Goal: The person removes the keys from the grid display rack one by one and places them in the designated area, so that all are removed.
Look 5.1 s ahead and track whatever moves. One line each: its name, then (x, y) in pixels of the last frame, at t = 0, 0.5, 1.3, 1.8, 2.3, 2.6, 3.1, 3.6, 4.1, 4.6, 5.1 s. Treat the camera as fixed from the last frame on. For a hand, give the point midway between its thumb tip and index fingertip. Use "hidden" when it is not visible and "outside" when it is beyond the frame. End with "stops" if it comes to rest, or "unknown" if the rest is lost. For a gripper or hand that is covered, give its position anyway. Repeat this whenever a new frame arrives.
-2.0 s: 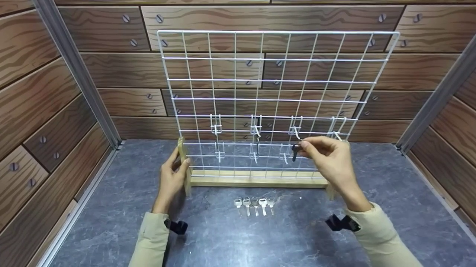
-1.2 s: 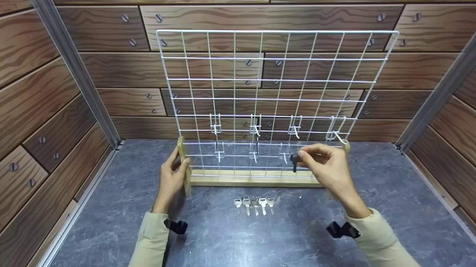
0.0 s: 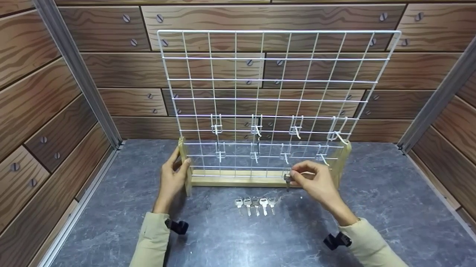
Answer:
silver key with ring: (288, 179) (285, 187) (280, 197) (281, 201) (280, 204) stops
right hand: (296, 175) (292, 181) (287, 191) (287, 194) (286, 196) (286, 198) (286, 198) (286, 198) (286, 198) (285, 192) (281, 185)

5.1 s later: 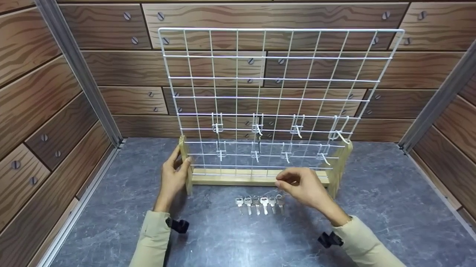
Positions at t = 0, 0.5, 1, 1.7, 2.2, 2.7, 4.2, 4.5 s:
right hand: (282, 184) (278, 171) (276, 161) (272, 146) (266, 140) (265, 139) (268, 141) (270, 143)

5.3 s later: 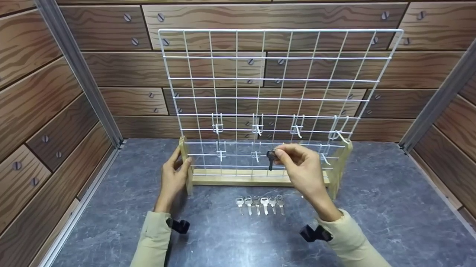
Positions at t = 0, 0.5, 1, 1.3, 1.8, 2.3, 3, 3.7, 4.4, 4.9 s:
silver key with ring: (271, 158) (279, 168) (286, 175) (288, 177) (288, 180) (289, 188) (289, 197) (289, 203) stops
right hand: (282, 155) (289, 165) (295, 171) (297, 172) (298, 176) (298, 184) (296, 191) (294, 197) stops

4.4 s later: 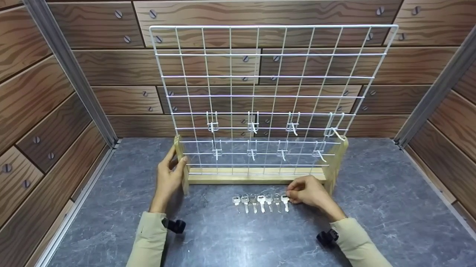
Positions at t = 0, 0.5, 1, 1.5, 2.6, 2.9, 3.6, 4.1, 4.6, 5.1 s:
right hand: (292, 195) (293, 193) (291, 184) (291, 173) (261, 158) (250, 156) (234, 145) (228, 139) (220, 134) (219, 133)

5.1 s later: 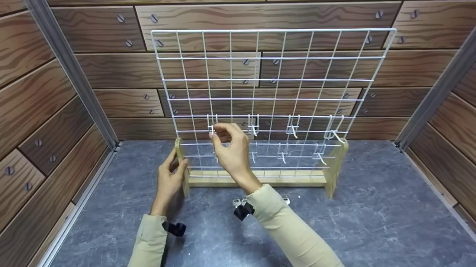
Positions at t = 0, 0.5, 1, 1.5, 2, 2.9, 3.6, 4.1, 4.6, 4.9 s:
silver key with ring: hidden hidden (214, 142) (210, 142) (209, 144) (220, 150) (231, 150) (247, 153) (264, 156) (272, 161)
right hand: (220, 135) (221, 136) (222, 137) (221, 140) (222, 140) (231, 145) (242, 146) (257, 149) (274, 153) (282, 158)

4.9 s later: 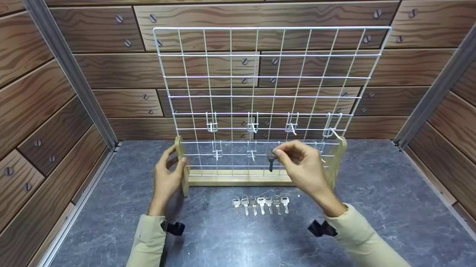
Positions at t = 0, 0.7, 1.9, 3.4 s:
silver key with ring: (271, 159) (286, 173) (293, 193) (293, 203)
right hand: (281, 156) (296, 169) (301, 188) (302, 198)

